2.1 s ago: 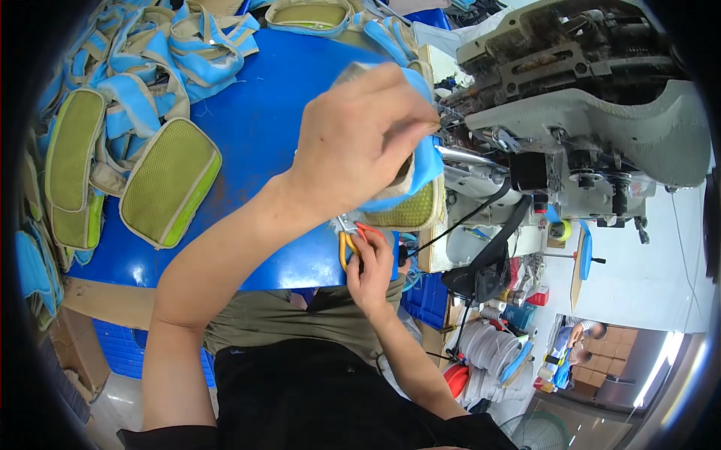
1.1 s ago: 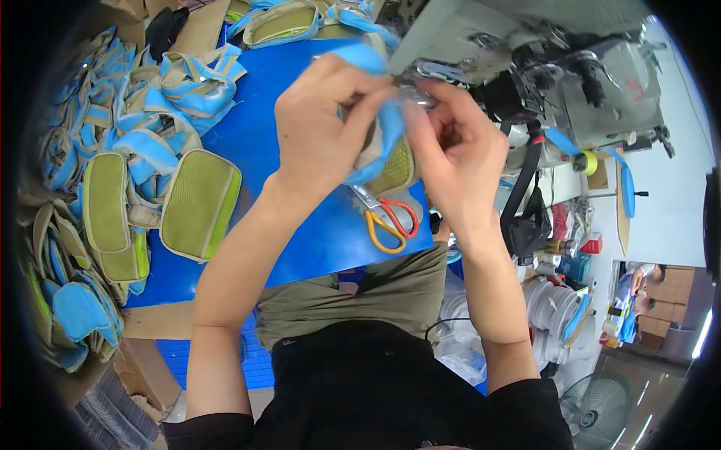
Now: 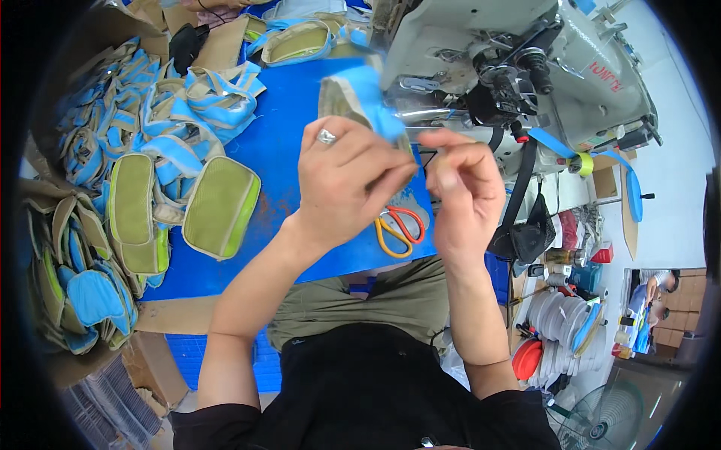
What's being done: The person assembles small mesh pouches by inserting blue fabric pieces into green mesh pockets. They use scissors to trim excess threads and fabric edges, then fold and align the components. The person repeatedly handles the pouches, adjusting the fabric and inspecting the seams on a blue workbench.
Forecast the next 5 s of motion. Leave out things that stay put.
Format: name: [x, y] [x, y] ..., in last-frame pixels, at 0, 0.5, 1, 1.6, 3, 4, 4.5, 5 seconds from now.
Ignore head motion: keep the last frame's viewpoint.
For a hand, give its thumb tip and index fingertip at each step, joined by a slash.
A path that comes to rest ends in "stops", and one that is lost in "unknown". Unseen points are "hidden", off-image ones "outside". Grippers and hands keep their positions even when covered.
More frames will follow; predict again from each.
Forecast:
blue and beige zippered fabric loop: [360, 107] [366, 119] [371, 117] [372, 121] [366, 132] [380, 183] [386, 213] [359, 161]
green mesh panel with blue backing: [390, 172] [387, 172] [391, 170] [388, 171] [398, 163] [382, 173] [386, 162] [391, 149]
left hand: [404, 168]/[400, 164] [380, 105]/[379, 95] [383, 109]/[382, 99] [384, 103]/[378, 100] [376, 169]/[371, 166] [375, 286]/[374, 264] [369, 153]/[399, 143] [362, 139]/[356, 118]
right hand: [436, 170]/[438, 157] [399, 111]/[409, 92] [405, 108]/[410, 99] [398, 109]/[405, 101] [409, 156]/[407, 160] [443, 225]/[415, 218] [396, 245]/[380, 255] [394, 162]/[399, 146]

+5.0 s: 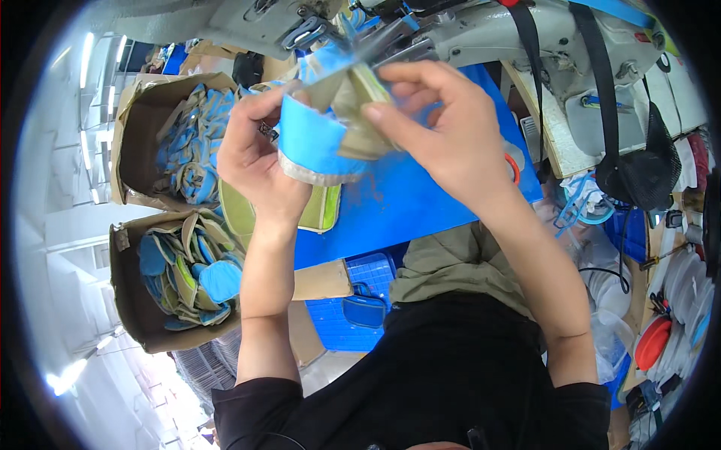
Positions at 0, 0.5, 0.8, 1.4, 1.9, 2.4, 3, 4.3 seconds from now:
blue and beige zippered fabric loop: [327, 126] [355, 122] [359, 116] [354, 105] [359, 95] [351, 92] [352, 95] [372, 114]
left hand: [315, 106]/[295, 94] [372, 127]/[359, 106] [383, 129]/[373, 111] [367, 107]/[363, 91] [380, 101]/[373, 85] [379, 108]/[369, 86] [317, 30]/[345, 34] [326, 37]/[334, 9]
right hand: [375, 109]/[387, 87] [383, 127]/[390, 114] [393, 128]/[394, 117] [380, 105]/[379, 86] unknown

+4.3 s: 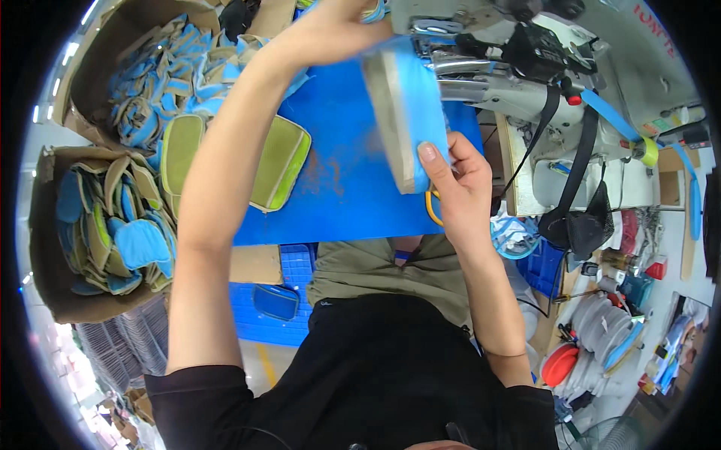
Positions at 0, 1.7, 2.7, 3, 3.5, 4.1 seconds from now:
blue and beige zippered fabric loop: [406, 115] [387, 142] [401, 108] [397, 114] [386, 120] [404, 129]
left hand: [395, 26]/[416, 7] [394, 95]/[403, 73] [420, 120]/[430, 106] [413, 104]/[421, 87] [409, 115]/[417, 91] [408, 104]/[432, 93]
right hand: [424, 149]/[417, 152] [397, 175]/[399, 180] [411, 110]/[422, 93] [414, 95]/[429, 84] [398, 106]/[417, 98] [419, 107]/[419, 90]

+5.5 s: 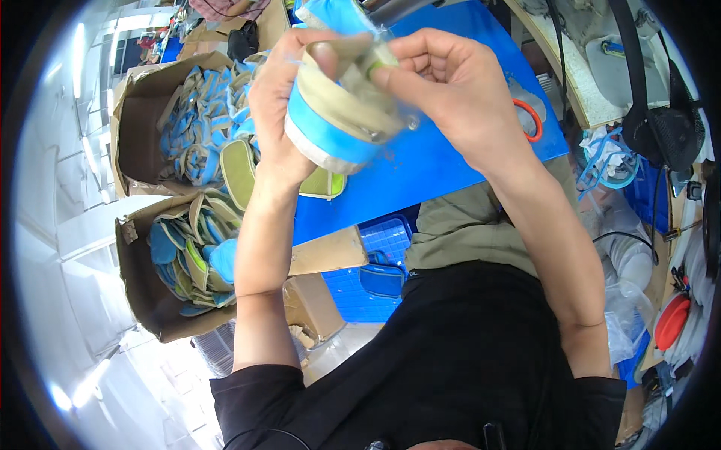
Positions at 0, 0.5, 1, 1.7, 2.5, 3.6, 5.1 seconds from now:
blue and beige zippered fabric loop: [340, 99] [364, 71] [358, 59] [321, 76] [356, 71] [342, 54] [364, 64]
green mesh panel with blue backing: [377, 70] hidden hidden [365, 53] hidden hidden hidden
left hand: [352, 64]/[354, 41] [373, 77]/[376, 32] [353, 45]/[349, 18] [317, 29]/[340, 11] [364, 61]/[363, 6] [306, 43]/[328, 36] [363, 18]/[347, 3]
right hand: [378, 80]/[378, 65] [402, 79]/[397, 72] [378, 42]/[374, 37] [361, 48]/[357, 38] [367, 37]/[365, 32] [361, 36]/[361, 18] [377, 43]/[381, 28]

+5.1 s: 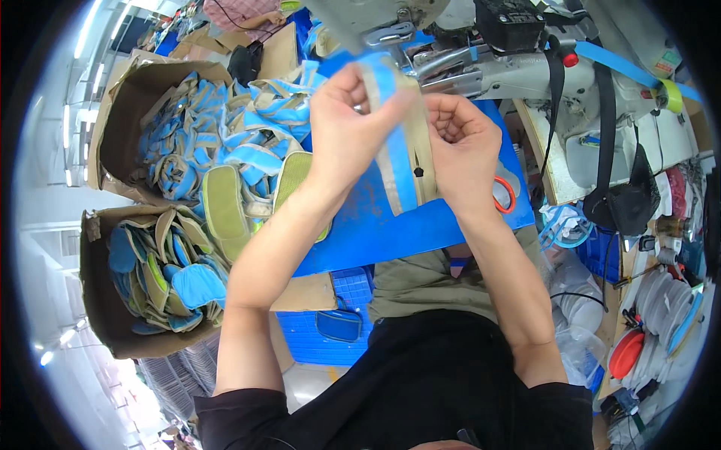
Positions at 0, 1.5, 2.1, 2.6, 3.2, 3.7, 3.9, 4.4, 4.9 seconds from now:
blue and beige zippered fabric loop: [398, 133] [389, 168] [412, 185] [414, 181] [407, 163] [413, 157] [402, 147] [403, 145] [412, 140]
green mesh panel with blue backing: hidden [436, 155] [452, 170] [450, 179] [446, 175] [449, 184] [451, 180] [454, 171] [457, 163]
left hand: [412, 94]/[399, 72] [402, 161]/[408, 145] [430, 185]/[425, 157] [432, 188]/[418, 115] [430, 209]/[416, 137] [429, 201]/[413, 139] [420, 198]/[406, 145] [378, 119]/[392, 100] [364, 104]/[396, 115]
right hand: [412, 117]/[418, 104] [446, 184]/[446, 164] [460, 191]/[454, 176] [463, 171]/[451, 171] [455, 177]/[439, 178] [444, 207]/[441, 187] [429, 207]/[434, 191] [437, 206]/[444, 197] [629, 159]/[631, 142]

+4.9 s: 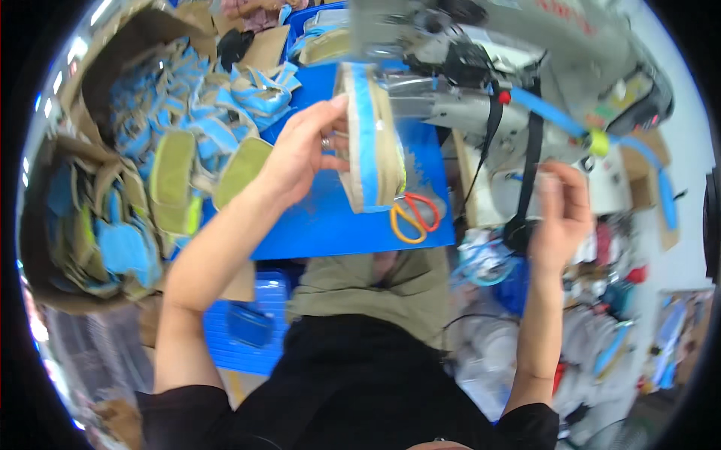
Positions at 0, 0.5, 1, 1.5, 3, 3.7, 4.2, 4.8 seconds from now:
blue and beige zippered fabric loop: [367, 137] [366, 138] [364, 128] [315, 144] [311, 214] [279, 267] [345, 287] [286, 303]
green mesh panel with blue backing: [399, 163] [410, 153] [393, 143] [355, 159] [339, 242] [421, 242] [344, 221] [357, 281]
scissors with red and yellow handles: [408, 209] [408, 209] [408, 209] [405, 210] [362, 213] [358, 213] stops
left hand: [342, 99]/[359, 117] [345, 64]/[370, 87] [363, 99]/[382, 106] [320, 126]/[339, 129] [316, 211]/[322, 200] [198, 227]/[206, 260] [357, 381]/[403, 350] [251, 274]/[251, 327]
right hand: [543, 179]/[547, 166] [664, 59]/[668, 66] [678, 95]/[667, 94] [410, 243]/[415, 206] [366, 261]/[374, 211] [451, 266]/[450, 256] [361, 247]/[359, 235] [399, 301]/[402, 296]

